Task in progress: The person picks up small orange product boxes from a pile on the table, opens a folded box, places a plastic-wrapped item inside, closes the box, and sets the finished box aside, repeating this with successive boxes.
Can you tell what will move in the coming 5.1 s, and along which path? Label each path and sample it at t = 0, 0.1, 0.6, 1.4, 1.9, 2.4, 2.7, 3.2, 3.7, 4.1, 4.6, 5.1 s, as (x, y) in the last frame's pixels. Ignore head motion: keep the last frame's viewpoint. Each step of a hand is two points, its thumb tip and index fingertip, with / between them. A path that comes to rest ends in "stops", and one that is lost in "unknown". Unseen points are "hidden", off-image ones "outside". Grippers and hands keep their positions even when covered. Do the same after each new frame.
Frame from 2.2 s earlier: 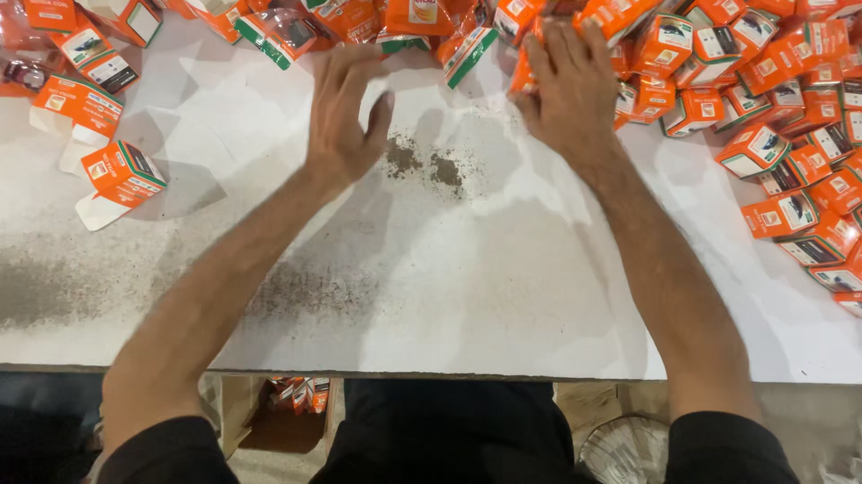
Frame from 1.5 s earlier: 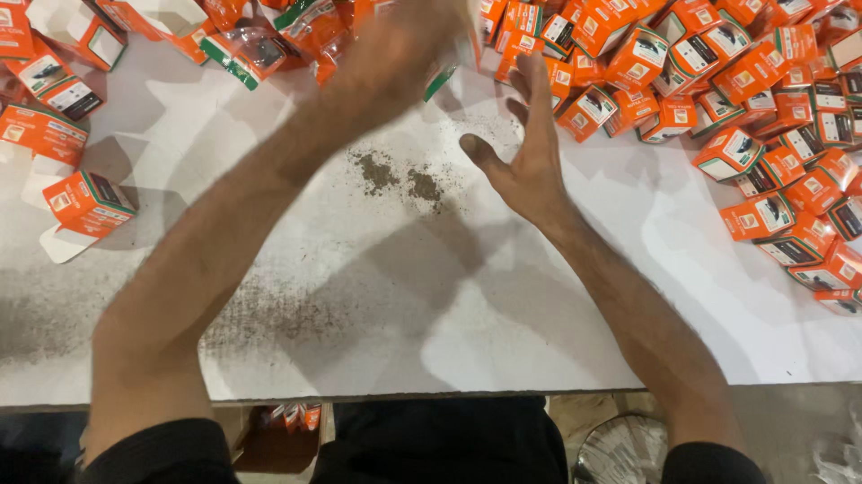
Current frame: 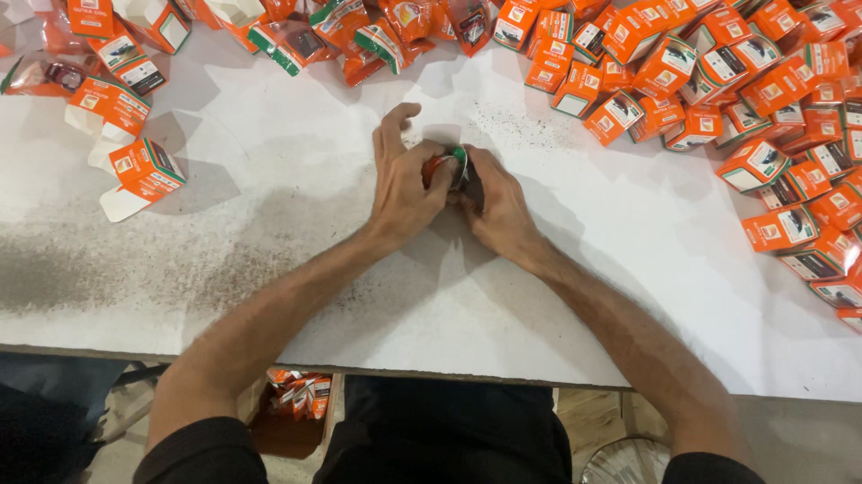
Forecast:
small orange product box: (455, 180) (451, 180) (439, 174) (445, 180) (454, 175) (588, 43) stops
small orange product box: (147, 171) (147, 171) (147, 171) (147, 171) (147, 171) (362, 178) (459, 154) (448, 176) (459, 185) (455, 183) (435, 175) (437, 177)
plastic-wrapped item in orange and green packet: (373, 51) (373, 51) (373, 51) (373, 51) (373, 51) (373, 51) (380, 77) (391, 115) (445, 166) (443, 172) (428, 164) hidden
left hand: (446, 165)/(444, 147) (444, 165)/(426, 133) (431, 166)/(437, 158) (436, 190)/(444, 173) (435, 223)/(444, 184) (365, 198)/(385, 174) (417, 48)/(398, 13) (374, 148)/(385, 80) (436, 190)/(447, 155) (441, 170)/(434, 151) (435, 162)/(428, 159) (424, 166)/(429, 152)
right hand: (459, 198)/(458, 148) (457, 200)/(457, 150) (458, 205)/(447, 161) (457, 199)/(465, 160) (471, 196)/(466, 187) (425, 218)/(444, 135) (449, 178)/(472, 136) (439, 203)/(455, 162) (440, 203)/(447, 172) (449, 203)/(450, 160) (455, 208)/(441, 161) (451, 205)/(452, 170)

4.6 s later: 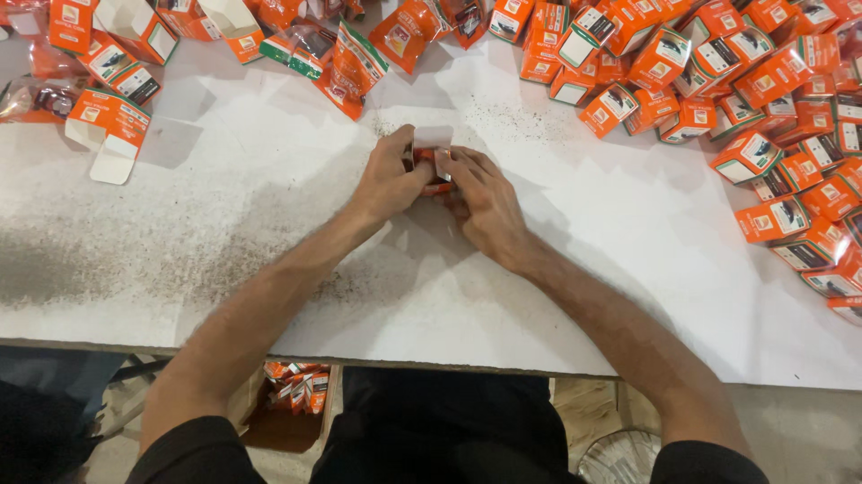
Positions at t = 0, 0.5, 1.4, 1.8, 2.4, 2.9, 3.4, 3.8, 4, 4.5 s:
small orange product box: (432, 169) (434, 172) (514, 88) (576, 157) stops
small orange product box: (237, 30) (237, 30) (237, 30) (416, 123) (456, 161) (466, 175) (446, 172) (433, 169) (433, 167) (441, 172)
plastic-wrapped item in orange and green packet: (352, 71) (352, 71) (352, 71) (352, 71) (379, 125) (445, 163) (435, 158) (432, 155) (429, 163) hidden
left hand: (433, 157)/(425, 154) (422, 161)/(426, 147) (311, 101)/(324, 66) (395, 152)/(421, 137) (377, 146)/(383, 118) (443, 185)/(454, 152) (428, 153)/(418, 122) (433, 153)/(426, 155) (414, 155)/(424, 151) (432, 178)/(442, 155)
right hand: (452, 202)/(438, 156) (449, 200)/(449, 165) (494, 124)/(523, 88) (443, 182)/(470, 111) (458, 186)/(460, 147) (460, 191)/(450, 154) (448, 193)/(451, 147) (447, 198)/(442, 154) (446, 197)/(442, 161) (452, 194)/(465, 151)

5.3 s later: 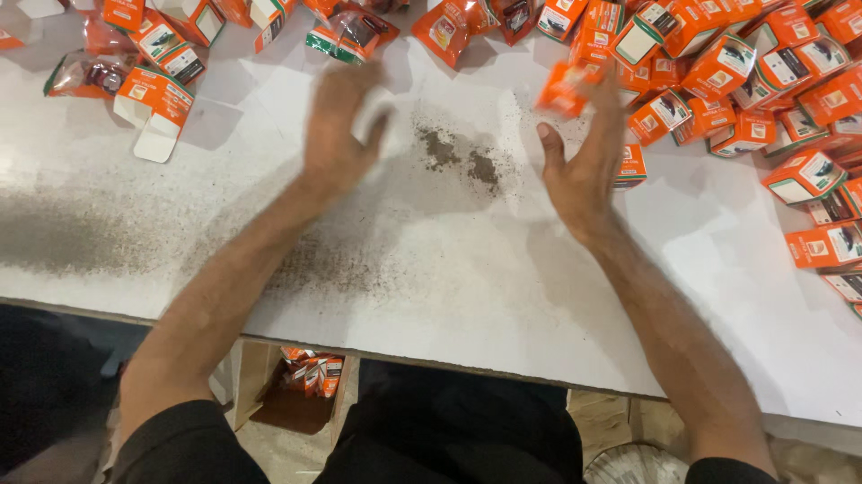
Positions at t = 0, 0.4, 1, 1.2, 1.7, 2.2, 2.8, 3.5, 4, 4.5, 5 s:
small orange product box: (567, 89) (595, 107) stops
small orange product box: (271, 13) (395, 82) (484, 165) (483, 161) (483, 174) (467, 160) (461, 165) (471, 167) (475, 170) (617, 131) (617, 131)
small orange product box: hidden hidden hidden hidden hidden hidden hidden hidden (229, 47) (231, 18) (469, 168)
plastic-wrapped item in orange and green packet: (446, 31) (446, 31) (492, 43) (452, 66) (467, 157) (461, 154) hidden hidden hidden hidden hidden
plastic-wrapped item in orange and green packet: (350, 34) (350, 34) (350, 34) (350, 34) (350, 34) (350, 34) (350, 34) (350, 34) (350, 34) (350, 34) (402, 90)
left hand: (391, 106)/(386, 68) (351, 56)/(356, 54) (489, 51)/(503, 9) (439, 97)/(442, 68) (471, 184)/(472, 150) (461, 148)/(433, 111) (450, 146)/(456, 143) (455, 177)/(467, 162) (448, 194)/(472, 171) (264, 35)/(269, 21) unknown
right hand: (539, 122)/(601, 69) (502, 165)/(502, 121) (483, 186)/(526, 118) (488, 183)/(514, 113) (472, 194)/(487, 133) (470, 185)/(487, 130) (472, 197)/(469, 146) (475, 192)/(490, 151) (485, 191)/(480, 169) (480, 174)/(510, 119) (467, 193)/(484, 150)

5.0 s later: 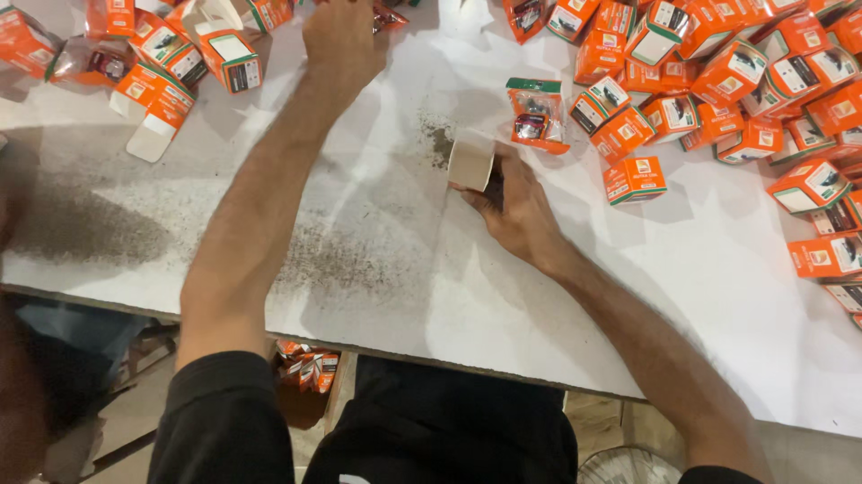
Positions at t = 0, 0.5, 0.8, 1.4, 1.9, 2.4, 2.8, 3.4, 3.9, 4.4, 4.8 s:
small orange product box: (474, 167) (497, 174) (500, 176) (486, 170) (483, 177) (468, 164) (468, 165) (477, 168) (502, 146) (702, 83) (702, 83)
small orange product box: hidden (291, 210) (291, 210) (291, 210) (291, 210) (291, 210) (291, 210) (291, 210) (291, 210) (465, 204) (496, 185)
plastic-wrapped item in orange and green packet: (410, 87) (463, 149) (486, 155) (474, 145) (470, 168) (463, 153) hidden hidden hidden hidden hidden
right hand: (470, 192)/(489, 149) (485, 197)/(484, 160) (478, 194)/(484, 146) (477, 188)/(485, 136) (479, 196)/(490, 144) (481, 195)/(478, 146) (477, 194)/(477, 154) (483, 194)/(502, 159) (511, 167)/(513, 154) (448, 244)/(462, 160) (478, 227)/(492, 170)

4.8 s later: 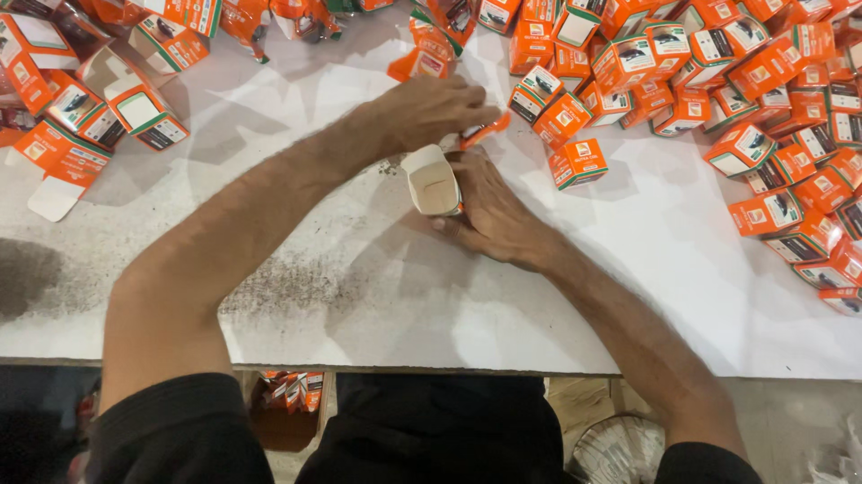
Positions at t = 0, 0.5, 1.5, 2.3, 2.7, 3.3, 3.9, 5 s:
small orange product box: (436, 186) (438, 178) (419, 177) (426, 182) (429, 182) (569, 32) (579, 58) (579, 58)
small orange product box: hidden hidden (200, 40) (200, 40) (200, 40) (201, 40) (447, 168) (447, 182)
plastic-wrapped item in orange and green packet: (480, 121) (400, 191) (412, 169) hidden hidden hidden hidden hidden
plastic-wrapped item in orange and green packet: hidden hidden (313, 142) (313, 142) (313, 142) (313, 142) (313, 142) (433, 174)
left hand: (452, 130)/(494, 116) (393, 183)/(373, 180) (413, 165)/(412, 157) (414, 187)/(417, 164) (419, 202)/(419, 187) (217, 72)/(197, 27) (317, 163)/(364, 117) (433, 173)/(434, 155)
right hand: (436, 227)/(441, 169) (434, 206)/(431, 162) (438, 210)/(429, 166) (438, 210)/(442, 167) (439, 205)/(440, 174) (465, 137)/(519, 77) (438, 200)/(443, 147) (438, 197)/(438, 158)

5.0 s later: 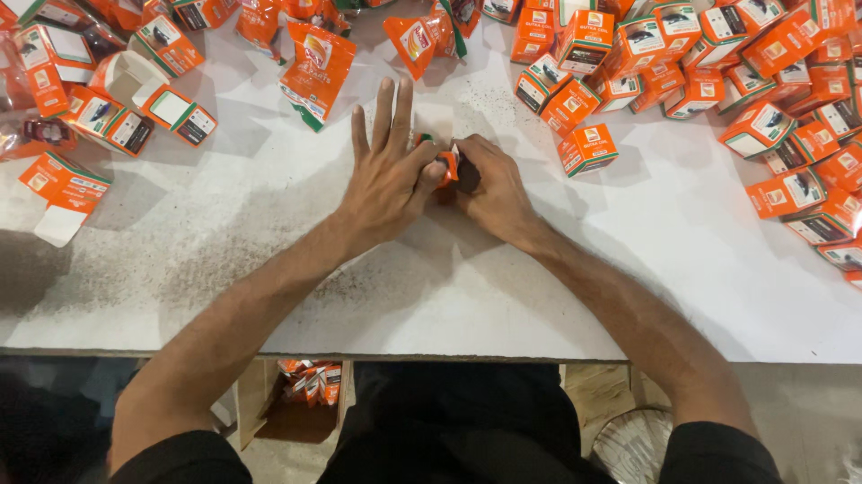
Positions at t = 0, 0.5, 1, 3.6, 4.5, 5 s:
small orange product box: (455, 172) (434, 164) (428, 162) hidden hidden hidden
plastic-wrapped item in orange and green packet: (422, 39) (422, 39) (422, 39) (422, 39) (417, 147) (428, 164)
left hand: (441, 164)/(442, 146) (431, 154)/(419, 139) (410, 146)/(420, 150) unknown
right hand: (447, 189)/(446, 149) (440, 203)/(451, 136) (451, 190)/(442, 143) (463, 146)/(505, 82) (430, 184)/(436, 144) (434, 188)/(434, 137)

